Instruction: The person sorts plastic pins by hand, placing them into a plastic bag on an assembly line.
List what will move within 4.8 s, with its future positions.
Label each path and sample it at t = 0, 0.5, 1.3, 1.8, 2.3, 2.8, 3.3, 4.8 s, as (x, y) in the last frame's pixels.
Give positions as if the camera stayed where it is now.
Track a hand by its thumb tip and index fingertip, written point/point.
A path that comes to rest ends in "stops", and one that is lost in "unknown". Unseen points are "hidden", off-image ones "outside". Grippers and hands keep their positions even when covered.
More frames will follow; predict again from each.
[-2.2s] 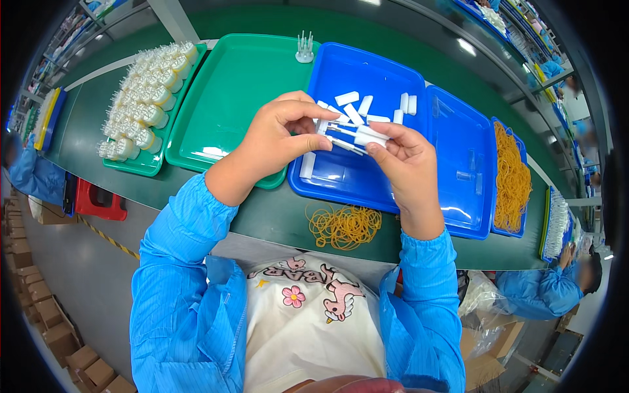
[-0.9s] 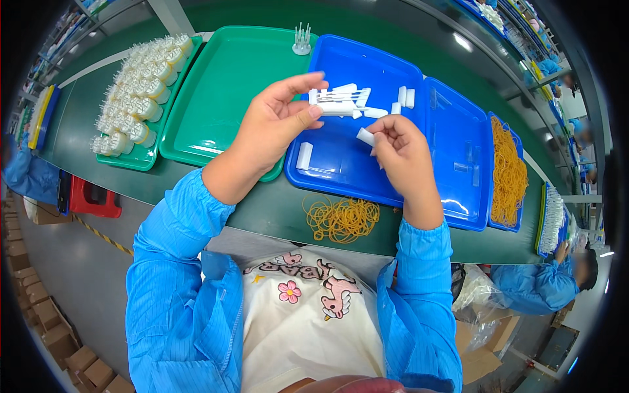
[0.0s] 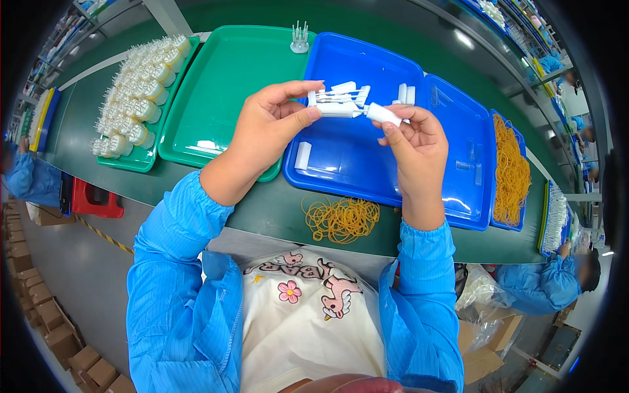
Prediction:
pronged plastic pin holder: (330, 103) (334, 111) (325, 92) (339, 101) (334, 108) (335, 109) (320, 101) (330, 110)
white plastic sleeve: (303, 155) (303, 155) (303, 155) (326, 169) (345, 137) (361, 128) hidden hidden
left hand: (318, 114)/(322, 85) (321, 124)/(329, 95) (314, 106)/(317, 87) (322, 101)/(328, 89) (326, 107)/(333, 94) (327, 108)/(333, 95) (304, 93)/(311, 87) (321, 114)/(326, 94)
right hand: (388, 124)/(395, 113) (393, 123)/(397, 111) (357, 140)/(363, 119) (341, 175)/(330, 159) (359, 149)/(359, 145) (371, 135)/(368, 131) (374, 129)/(375, 120) (377, 126)/(378, 108)

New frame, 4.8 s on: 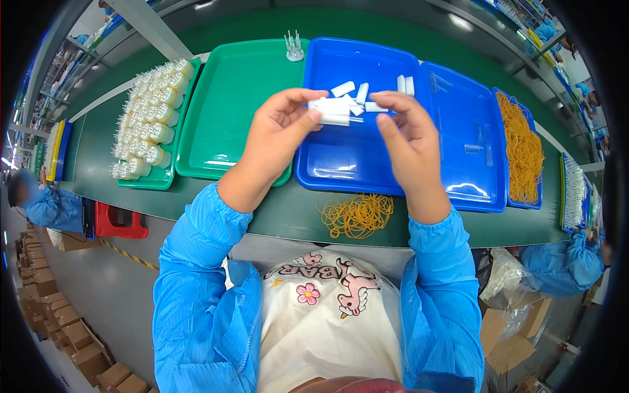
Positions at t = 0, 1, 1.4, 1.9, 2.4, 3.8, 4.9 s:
pronged plastic pin holder: (330, 112) (335, 101) (343, 113) (340, 122) (342, 129) (336, 115) (340, 119)
white plastic sleeve: hidden (392, 107) (389, 107) (374, 122) (353, 131) hidden hidden
white plastic sleeve: hidden hidden hidden hidden hidden (381, 109) (370, 118)
left hand: (323, 117)/(325, 97) (325, 113)/(328, 91) (329, 125)/(335, 97) (327, 135)/(331, 110) (335, 143)/(338, 118) (324, 121)/(330, 99) (324, 125)/(330, 101)
right hand: (378, 121)/(376, 103) (388, 116)/(393, 109) (396, 116)/(395, 102) (375, 134)/(373, 112) (360, 136)/(356, 121) (391, 117)/(390, 106) (380, 130)/(379, 115)

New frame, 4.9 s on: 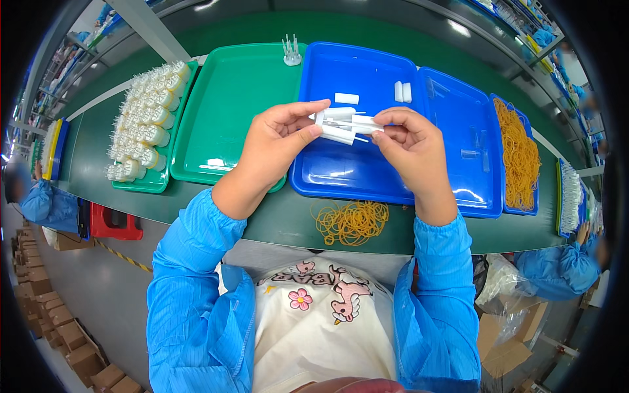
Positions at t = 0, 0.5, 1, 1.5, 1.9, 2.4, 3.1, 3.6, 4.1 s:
pronged plastic pin holder: (336, 125) (346, 137) (331, 124) (344, 126) (334, 126) (333, 129) (340, 135) (340, 140) (338, 143)
white plastic sleeve: (367, 124) (353, 137) hidden hidden hidden hidden hidden hidden hidden
clear plastic sleeve: hidden hidden hidden (448, 136) (395, 104) (388, 114) (371, 133) stops
left hand: (320, 131)/(326, 106) (331, 149)/(337, 127) (316, 129)/(320, 110) (329, 133)/(338, 112) (318, 130)/(326, 112) (317, 130)/(327, 112) (327, 154)/(335, 124) (328, 159)/(341, 133) (324, 162)/(344, 141)
right hand: (376, 136)/(376, 121) (361, 147)/(361, 131) (441, 145)/(450, 132) (450, 139)/(452, 118) (406, 113)/(405, 99) (402, 120)/(396, 107) (390, 126)/(382, 135) (395, 126)/(381, 133) (384, 127)/(377, 136)

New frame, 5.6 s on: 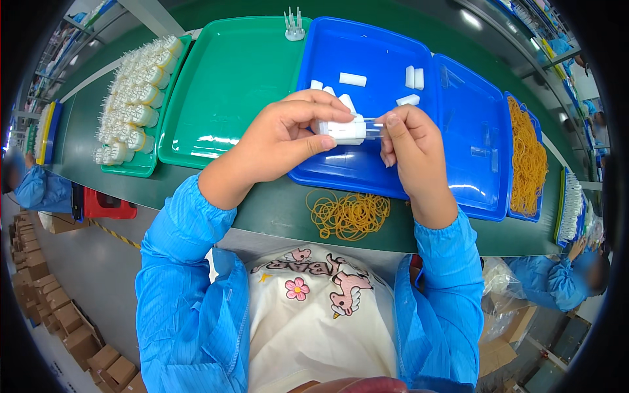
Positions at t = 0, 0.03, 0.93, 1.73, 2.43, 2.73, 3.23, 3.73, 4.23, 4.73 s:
pronged plastic pin holder: (343, 130) (343, 130) (347, 132) (340, 145) (331, 141) (348, 113) (345, 103) (335, 110) (342, 130) (345, 133)
clear plastic sleeve: hidden hidden hidden hidden hidden hidden (469, 125) (403, 103) (395, 134) (385, 134)
left hand: (328, 140)/(347, 118) (329, 140)/(348, 120) (335, 163)/(343, 139) (336, 187)/(343, 143) (329, 180)/(335, 137) (343, 137)/(352, 99) (336, 114)/(349, 93) (323, 130)/(326, 101) (326, 151)/(333, 118) (334, 155)/(344, 121)
right hand: (388, 116)/(379, 127) (388, 116)/(379, 127) (392, 128)/(391, 111) (354, 155)/(374, 133) (349, 154)/(367, 126) (465, 117)/(464, 92) (462, 131)/(469, 126) (418, 116)/(414, 103) (401, 138)/(401, 118) (388, 152)/(397, 129)

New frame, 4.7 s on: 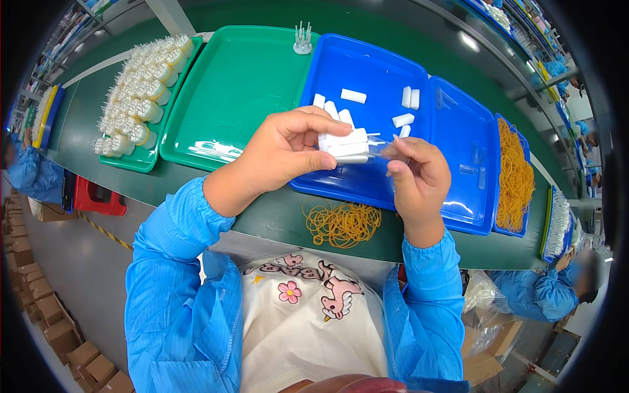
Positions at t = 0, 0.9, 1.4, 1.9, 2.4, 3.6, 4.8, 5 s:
pronged plastic pin holder: (345, 145) (348, 146) (348, 145) (345, 150) (342, 148) (347, 156) (341, 135) (342, 131)
clear plastic sleeve: hidden hidden hidden hidden hidden hidden (467, 144) (438, 120)
left hand: (334, 166)/(344, 134) (340, 169)/(354, 142) (338, 160)/(352, 138) (337, 159)/(342, 150) (336, 157)/(336, 149) (330, 186)/(335, 159) (310, 129)/(338, 108) (318, 128)/(338, 111)
right hand: (383, 166)/(393, 145) (396, 154)/(401, 138) (388, 156)/(389, 141) (377, 167)/(387, 148) (375, 163)/(385, 142) (352, 166)/(378, 147) (469, 158)/(473, 145) (452, 134)/(451, 116)

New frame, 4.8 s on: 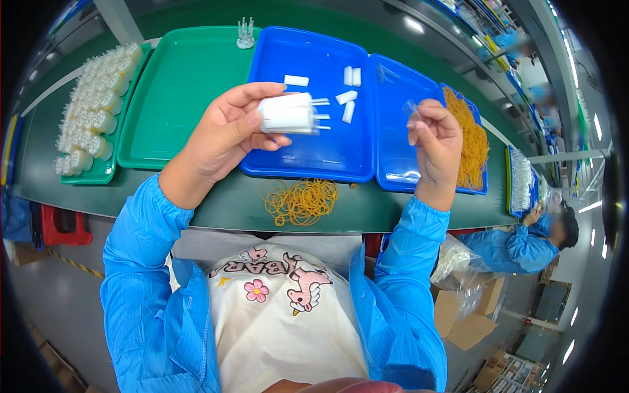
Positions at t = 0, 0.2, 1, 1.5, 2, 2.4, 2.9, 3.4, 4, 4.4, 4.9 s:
pronged plastic pin holder: (288, 114) (288, 109) (294, 122) (296, 120) (295, 120) (292, 118) (280, 122) (278, 127) (284, 127) (294, 132) (290, 127)
clear plastic sleeve: (413, 111) (380, 90) (333, 125) (333, 120) (331, 114) (325, 115) (312, 123) (310, 127) (314, 127) (322, 132) (320, 116)
left hand: (257, 110)/(283, 90) (265, 109)/(283, 92) (280, 143)/(284, 122) (282, 137)/(294, 114) (286, 137)/(301, 114) (285, 132)/(297, 113) (287, 133)/(289, 121) (287, 135)/(289, 126) (284, 130)/(292, 118) (280, 144)/(291, 128) (275, 164)/(282, 130)
right hand: (417, 123)/(419, 110) (395, 100)/(392, 84) (353, 108)/(351, 124) (357, 106)/(347, 120) (353, 104)/(342, 116) (348, 104)/(338, 116) (336, 113)/(329, 123) (331, 112)/(329, 124) (326, 114)/(326, 127) (332, 119)/(328, 130) (329, 122)/(339, 104)

